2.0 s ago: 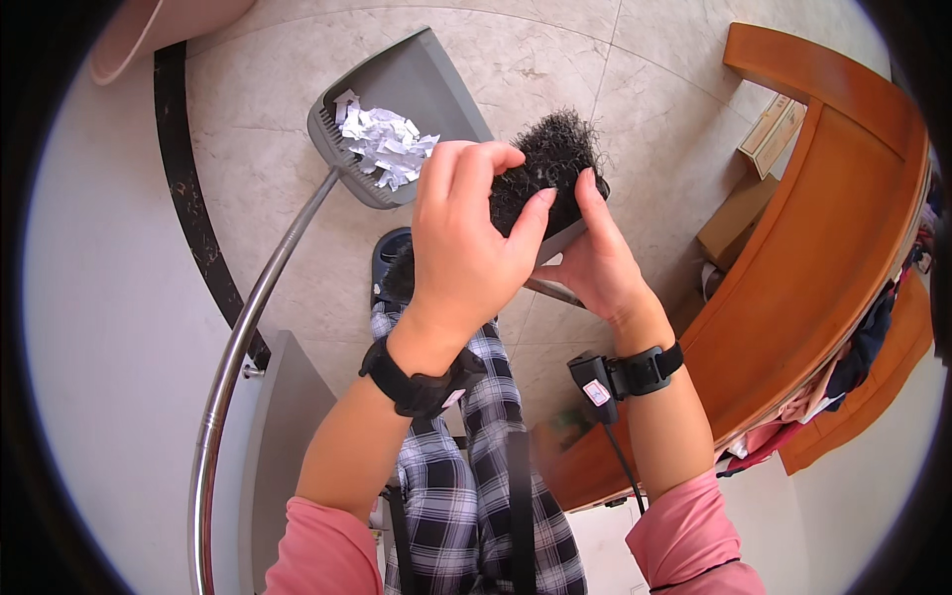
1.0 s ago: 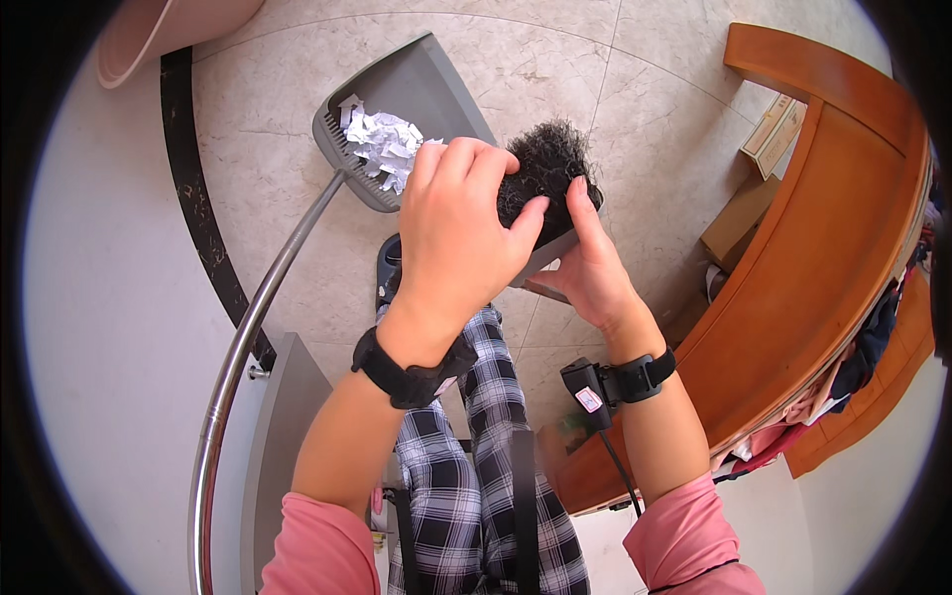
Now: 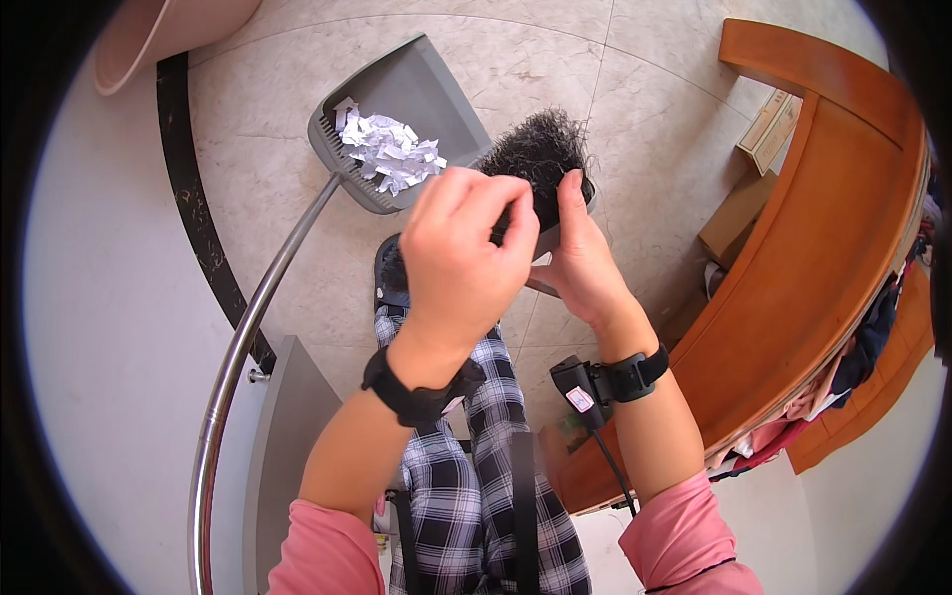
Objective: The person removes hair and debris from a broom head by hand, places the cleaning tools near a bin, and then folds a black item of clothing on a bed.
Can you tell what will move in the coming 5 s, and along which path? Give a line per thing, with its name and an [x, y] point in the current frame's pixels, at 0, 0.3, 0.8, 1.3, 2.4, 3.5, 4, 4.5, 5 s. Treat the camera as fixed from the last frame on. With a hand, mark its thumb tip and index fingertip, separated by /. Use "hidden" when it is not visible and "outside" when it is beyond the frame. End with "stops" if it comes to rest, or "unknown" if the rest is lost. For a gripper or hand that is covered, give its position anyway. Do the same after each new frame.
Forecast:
grey broom with black bristles: [538, 173] [543, 170] [540, 174] [523, 181] [495, 209] [500, 247] [492, 236] [522, 198] [534, 194]
left hand: [515, 202]/[516, 195] [525, 189]/[519, 188] [512, 188]/[505, 187] [489, 198]/[475, 187] [351, 176]/[346, 165] [497, 268]/[479, 249] [468, 276]/[451, 268] [411, 235]/[388, 230] [512, 261]/[492, 241]
right hand: [577, 170]/[515, 189] [579, 170]/[508, 193] [582, 166]/[514, 188] [576, 156]/[513, 179] [566, 176]/[532, 186] [484, 285]/[507, 254] [490, 286]/[520, 253] [498, 261]/[541, 242] [484, 260]/[538, 247]

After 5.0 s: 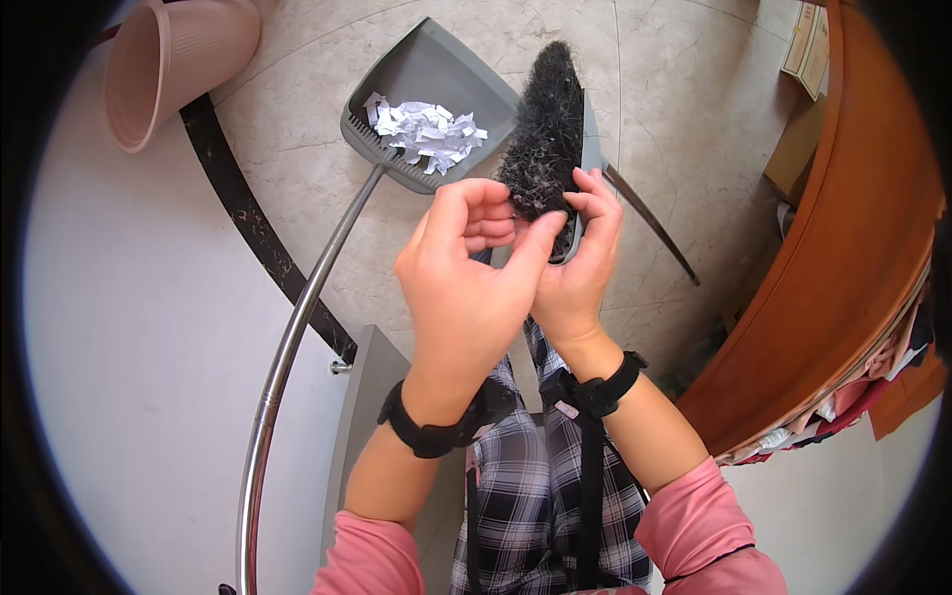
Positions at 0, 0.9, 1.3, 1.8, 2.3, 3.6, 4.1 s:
grey broom with black bristles: [550, 141] [561, 150] [550, 156] [542, 204] [572, 195] [576, 155] [496, 100]
left hand: [534, 213]/[508, 196] [368, 160]/[366, 168] [381, 182]/[373, 165] [519, 180]/[503, 166] [375, 135]/[367, 137] [569, 294]/[547, 240] [578, 218]/[574, 234]
right hand: [518, 219]/[571, 197] [527, 216]/[572, 194] [526, 230]/[569, 204] [521, 297]/[560, 264] [560, 269]/[594, 247] [590, 208]/[626, 218] [589, 213]/[656, 165]

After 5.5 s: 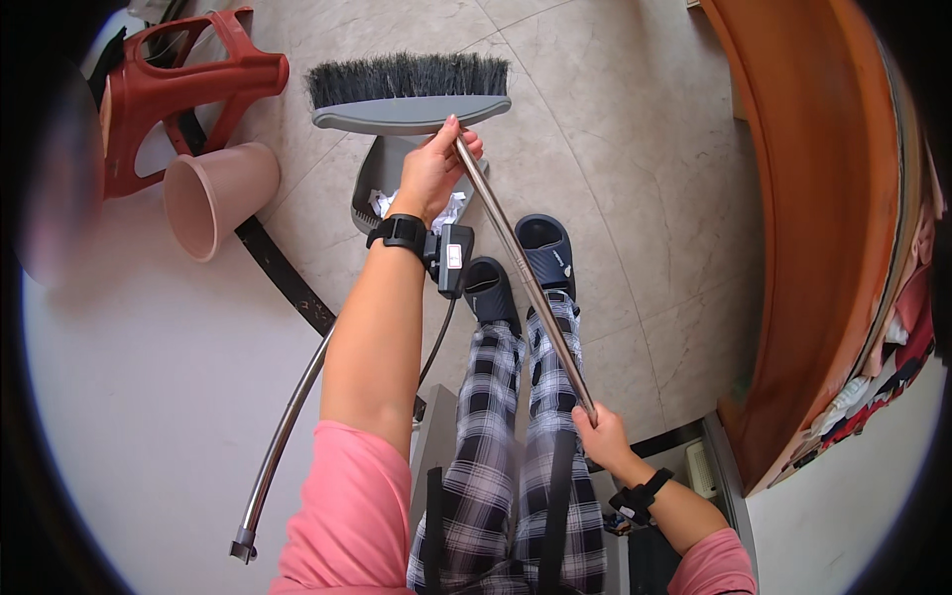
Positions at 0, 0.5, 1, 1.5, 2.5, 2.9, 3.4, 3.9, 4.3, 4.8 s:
grey broom with black bristles: [412, 104] [568, 74] [730, 181] [718, 273] [703, 197] [707, 180] [700, 178] [652, 184] [646, 197] [726, 248]
left hand: [450, 116]/[466, 130] [542, 179]/[542, 193] [598, 486]/[594, 438] [595, 435]/[603, 399] [570, 466]/[576, 427] [608, 418]/[610, 384] [611, 398]/[614, 363] [551, 438]/[553, 398] [463, 476]/[472, 444] [563, 406]/[568, 381]
right hand: [572, 410]/[584, 424] [605, 400]/[605, 421] [672, 365]/[649, 383] [693, 344]/[675, 352] [671, 344]/[649, 360] [689, 294]/[673, 313] [695, 275]/[677, 289] [652, 305]/[629, 320] [580, 356]/[557, 370] [656, 310]/[636, 320]

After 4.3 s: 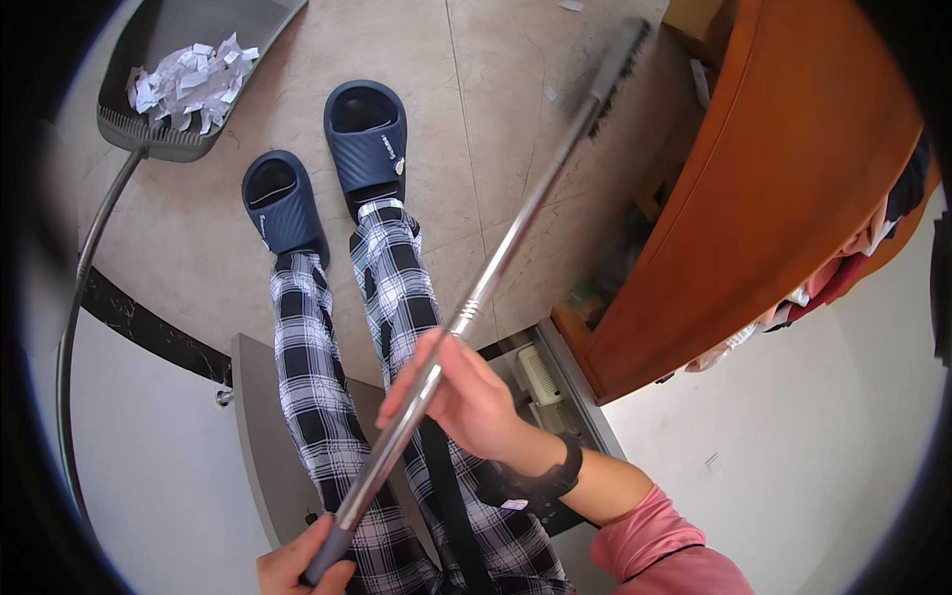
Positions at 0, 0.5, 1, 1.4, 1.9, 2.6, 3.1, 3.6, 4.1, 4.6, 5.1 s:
grey broom with black bristles: [613, 74] [669, 171] [661, 268] [747, 238] [803, 172] [809, 76] [784, 210] [762, 285] [607, 283] [704, 237] [688, 300]
grey long-handled dustpan: [193, 65] [193, 65] [193, 65] [193, 65] [193, 65] [216, 63] [388, 114] [382, 76] [322, 108] [332, 124] [321, 130]
pile of white paper scraps: [190, 83] [190, 83] [190, 83] [190, 83] [190, 83] [211, 94] [366, 141] [358, 106] [318, 126] [303, 145] [296, 152]
left hand: [350, 557]/[335, 506] [441, 401]/[438, 355] [502, 463]/[495, 427] outside [506, 542]/[464, 483] unknown
right hand: [463, 325]/[428, 353] [541, 231]/[509, 243] [553, 308]/[525, 303] [498, 361]/[458, 361] [610, 343]/[583, 335] [581, 364]/[602, 289] [651, 369]/[644, 324] [607, 488]/[600, 447] [549, 491]/[536, 450] [554, 416]/[537, 387] [574, 436]/[561, 427]

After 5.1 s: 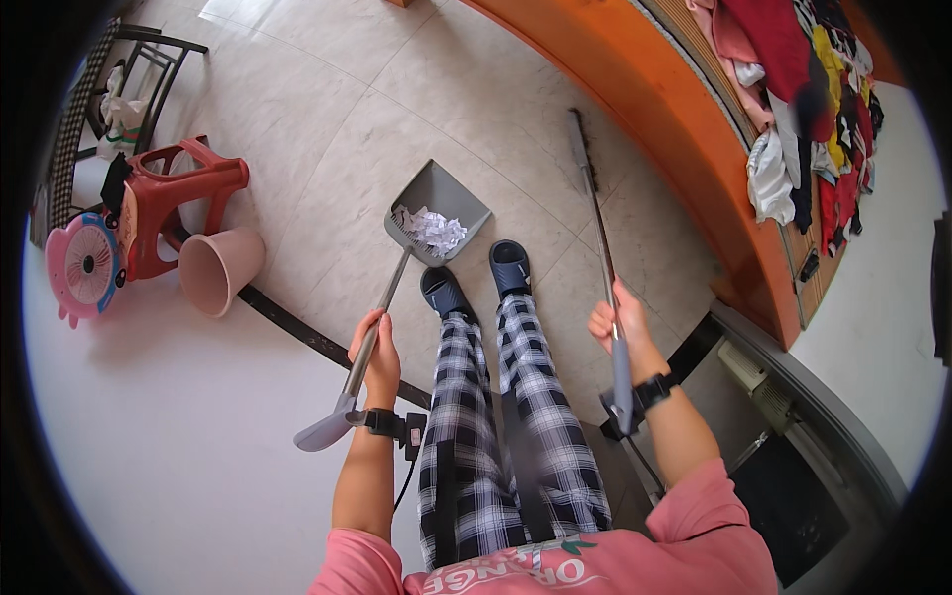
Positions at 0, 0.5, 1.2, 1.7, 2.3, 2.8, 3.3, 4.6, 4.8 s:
grey broom with black bristles: [582, 155] [484, 165] [406, 137] [387, 194] [386, 189] [381, 185] [414, 120] [350, 274] [319, 207]
grey long-handled dustpan: [436, 214] [427, 212] [408, 218] [415, 231] [414, 229] [414, 227] [415, 223] [384, 269] [381, 273]
pile of white paper scraps: [431, 229] [420, 228] [398, 236] [397, 245] [404, 251] [397, 241] [397, 244] [359, 298] [357, 306]
left hand: [384, 318]/[380, 312] [368, 320]/[366, 314] [372, 332]/[356, 331] [372, 333]/[357, 330] [394, 345]/[385, 348] [409, 350]/[396, 349] [402, 336]/[393, 324] [388, 379]/[381, 374] [391, 388]/[384, 384]
right hand: [614, 287]/[598, 282] [570, 331]/[561, 307] [523, 272]/[524, 248] [507, 296]/[509, 276] [508, 278]/[509, 258] [506, 278]/[507, 257] [548, 226]/[545, 209] [500, 371]/[500, 344] [456, 305]/[462, 275]

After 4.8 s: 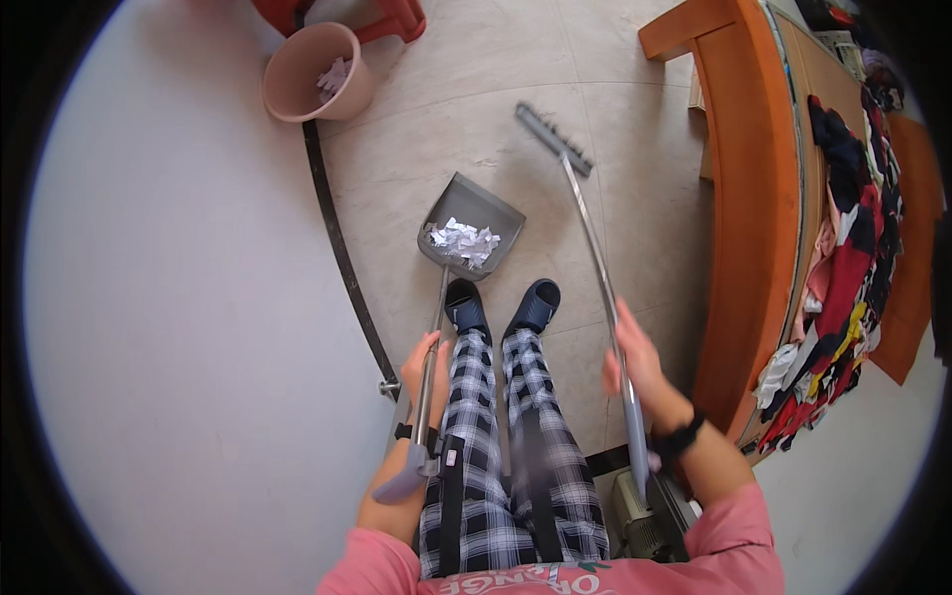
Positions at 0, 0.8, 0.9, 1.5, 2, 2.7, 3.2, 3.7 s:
grey broom with black bristles: [555, 141] [500, 101] [477, 135] [423, 129] [477, 72] [359, 76] [247, 84] [195, 106]
grey long-handled dustpan: [470, 228] [420, 240] [417, 239] [399, 239] [352, 229] [239, 9] [231, 20] [214, 28]
pile of white paper scraps: [464, 242] [413, 256] [407, 256] [389, 258] [344, 259] [276, 5] [230, 65] [210, 86]
left hand: [444, 345]/[435, 335] [411, 350]/[404, 342] [407, 350]/[400, 343] [403, 349]/[393, 339] [354, 378]/[348, 371] [219, 208]/[236, 209] [209, 208]/[239, 198] [203, 227]/[242, 196]
right hand: [619, 322]/[617, 301] [554, 252]/[563, 232] [537, 302]/[547, 277] [512, 285]/[518, 262] [626, 329]/[632, 275] [601, 119]/[579, 113] [456, 30]/[471, 48] [331, 53]/[339, 71]

